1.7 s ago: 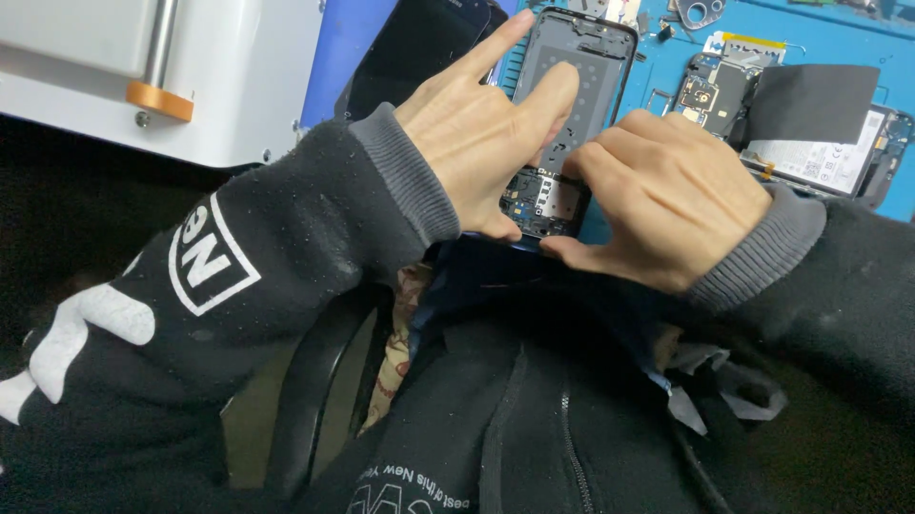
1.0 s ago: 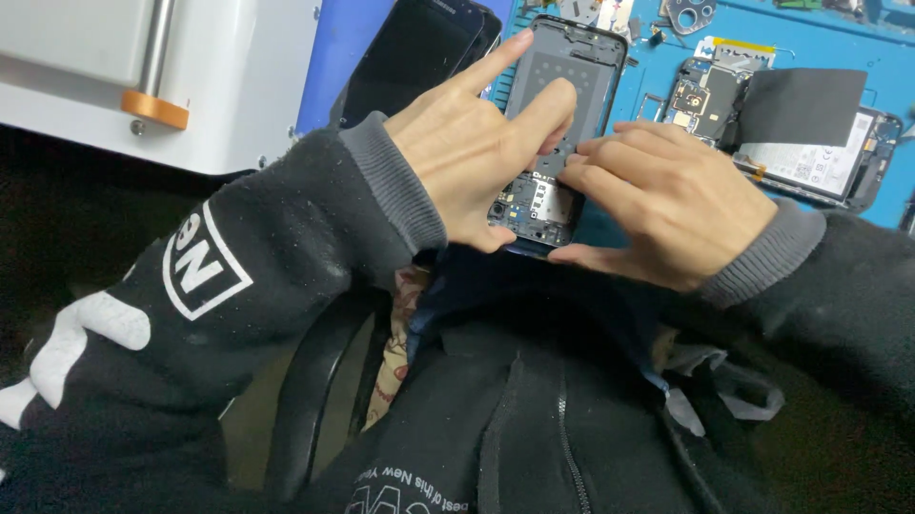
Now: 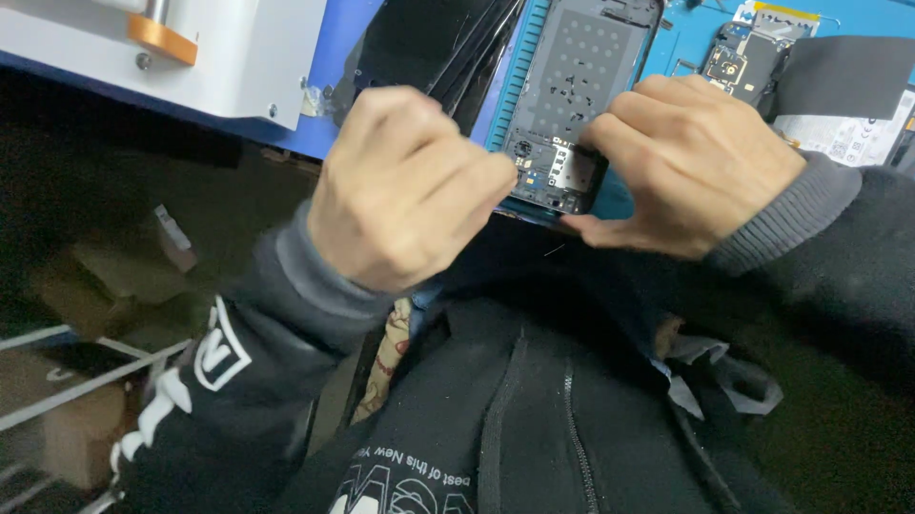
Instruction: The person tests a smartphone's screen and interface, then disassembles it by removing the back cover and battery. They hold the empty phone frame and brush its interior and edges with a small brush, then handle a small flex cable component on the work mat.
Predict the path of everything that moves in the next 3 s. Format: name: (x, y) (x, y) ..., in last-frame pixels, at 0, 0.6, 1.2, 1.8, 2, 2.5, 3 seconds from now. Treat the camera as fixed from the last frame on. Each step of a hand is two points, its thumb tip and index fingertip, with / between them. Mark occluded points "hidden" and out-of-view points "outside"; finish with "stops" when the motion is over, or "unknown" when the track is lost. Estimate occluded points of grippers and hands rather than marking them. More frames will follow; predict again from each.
left hand: (503, 210)/(513, 173) (503, 238)/(531, 211) (518, 255)/(529, 213) (565, 242)/(557, 89) (615, 226)/(598, 34) (577, 245)/(554, 130) (552, 284)/(551, 217)
right hand: (578, 224)/(600, 144) (573, 231)/(591, 148) (586, 239)/(608, 148) (585, 239)/(601, 146) (596, 241)/(602, 151) stops

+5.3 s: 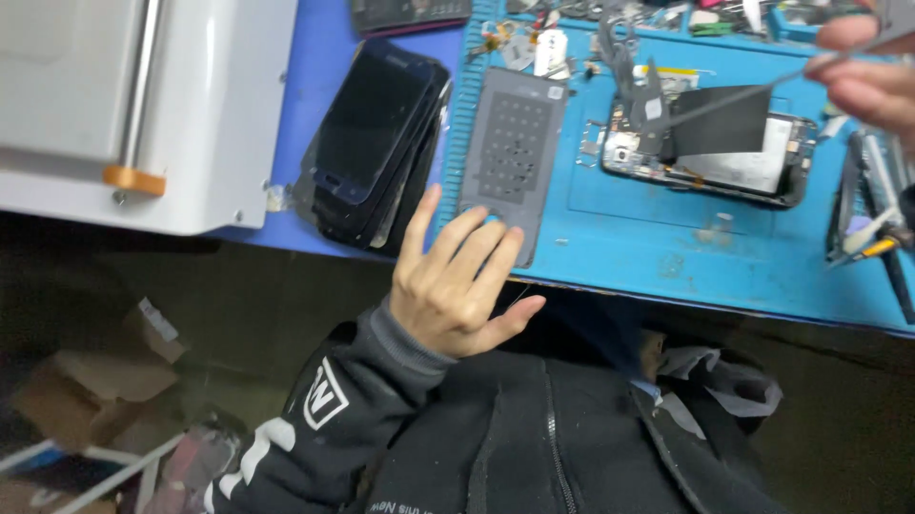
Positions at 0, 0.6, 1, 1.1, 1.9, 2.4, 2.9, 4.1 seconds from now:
black phone frame with camera lenses: (779, 79) (798, 167) (771, 216) (757, 237) (710, 229) (715, 203) (681, 270) (689, 263)
left hand: (540, 301)/(510, 229) (524, 263)/(517, 224) (625, 270)/(638, 196) (695, 253)/(694, 155) (689, 199)/(660, 218) (619, 193)/(629, 215) (523, 258)/(539, 233) (526, 312)/(535, 299)
right hand: (848, 101)/(841, 61) outside/(901, 135) outside/(876, 155) outside/(854, 153) (807, 240)/(774, 182) (833, 223)/(811, 191) (742, 339)/(710, 301) outside

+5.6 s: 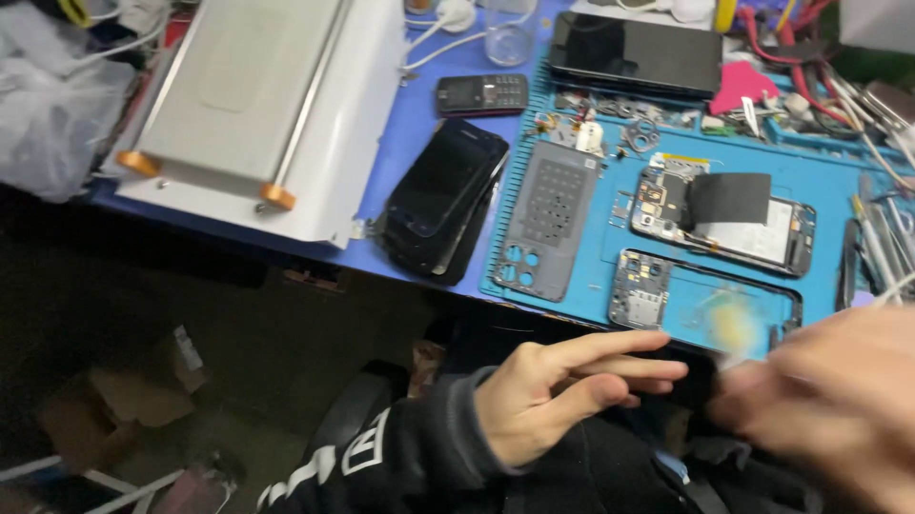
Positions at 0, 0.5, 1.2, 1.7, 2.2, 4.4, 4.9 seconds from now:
small white toothbrush head: (732, 328) (458, 339) (409, 335) (529, 365) (456, 317) (415, 371) (667, 426)
clear spray bottle: hidden hidden (532, 101) (611, 427) (542, 371) hidden hidden
left hand: (619, 384)/(659, 339) (444, 357)/(466, 315) (381, 367)/(366, 356) (509, 380)/(516, 348) (449, 333)/(453, 319) (416, 379)/(413, 372) (653, 418)/(660, 409)
right hand: (801, 404)/(787, 387) outside (548, 122)/(543, 110) (599, 472)/(575, 369) (549, 396)/(505, 331) (645, 268)/(630, 226) (672, 430)/(667, 397)

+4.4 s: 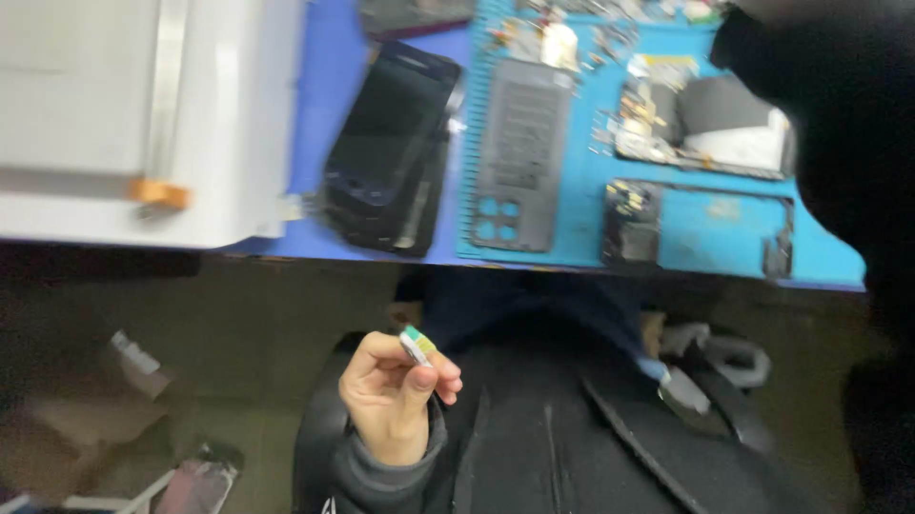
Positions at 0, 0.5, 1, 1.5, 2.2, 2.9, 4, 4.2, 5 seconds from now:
black phone frame with camera lenses: (698, 231) (698, 231) (687, 264) (714, 280) (555, 216) (610, 229) (581, 203) (572, 200) (586, 197)
small white toothbrush head: (417, 347) (718, 372) (880, 305) (830, 288) (751, 312) (697, 319) (699, 299) (667, 329) (685, 299)
left hand: (426, 366)/(419, 356) (693, 383)/(698, 371) (649, 316)/(688, 174) (689, 328)/(757, 189) (715, 324)/(723, 179) (695, 294)/(735, 226) (599, 269)/(705, 227) (571, 263)/(698, 223) (602, 264)/(708, 225)
right hand: (762, 242)/(733, 181) (713, 394)/(708, 360) (875, 300)/(885, 298) (823, 301)/(853, 286) (750, 323)/(788, 314) (722, 323)/(709, 311) (741, 283)/(734, 277) (735, 293)/(728, 294) (706, 313)/(705, 310)

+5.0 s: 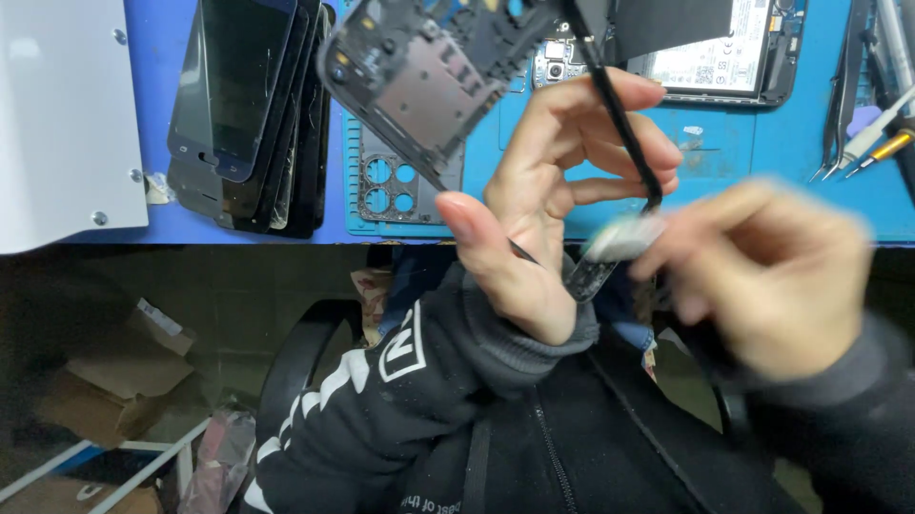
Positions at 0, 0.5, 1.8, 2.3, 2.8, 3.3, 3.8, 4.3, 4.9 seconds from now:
black phone frame with camera lenses: (500, 121) (573, 158) (594, 196) (587, 215) (581, 205) (582, 201) (585, 226) (572, 221) (550, 234)
small white toothbrush head: (626, 238) (755, 212) (618, 247) (633, 247) (601, 270) (678, 164) (626, 263) (695, 153) (731, 147)
left hand: (413, 233)/(623, 147) (492, 125)/(640, 154) (558, 164)/(628, 204) (552, 162)/(636, 219) (538, 162)/(619, 206) (546, 161)/(623, 212) (545, 174)/(626, 225) (539, 174)/(623, 228) (482, 168)/(609, 236)
right hand: (650, 253)/(650, 250) (828, 204)/(797, 198) (642, 258)/(633, 242) (721, 173)/(707, 159) (634, 277)/(626, 261) (702, 182)/(689, 161) (705, 198)/(686, 186) (697, 210)/(670, 192) (789, 134)/(782, 126)

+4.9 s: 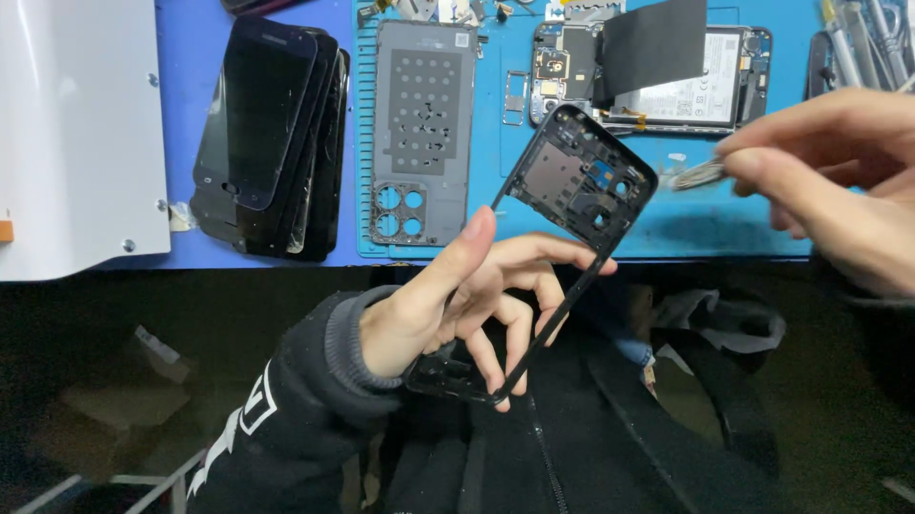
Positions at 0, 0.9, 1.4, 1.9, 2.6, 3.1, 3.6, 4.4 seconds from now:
black phone frame with camera lenses: (535, 254) (718, 240) (423, 135) (437, 174) (434, 172) (494, 169) (556, 183) (567, 190)
small white toothbrush head: (701, 174) (605, 251) (558, 270) (559, 303) (554, 292) (617, 251) (585, 270) (569, 305)
left hand: (472, 194)/(590, 256) (615, 384)/(476, 128) (400, 235)/(482, 66) (379, 291)/(562, 106) (352, 227)/(545, 164) (357, 140)/(582, 137) (483, 131)/(611, 172) (507, 129)/(613, 212)
right hand: (750, 162)/(745, 155) (653, 208)/(647, 216) (600, 271)/(585, 267) (602, 273)/(590, 264) (608, 256)/(599, 247) (675, 222)/(677, 207) (616, 261)/(602, 251) (631, 258)/(612, 247)

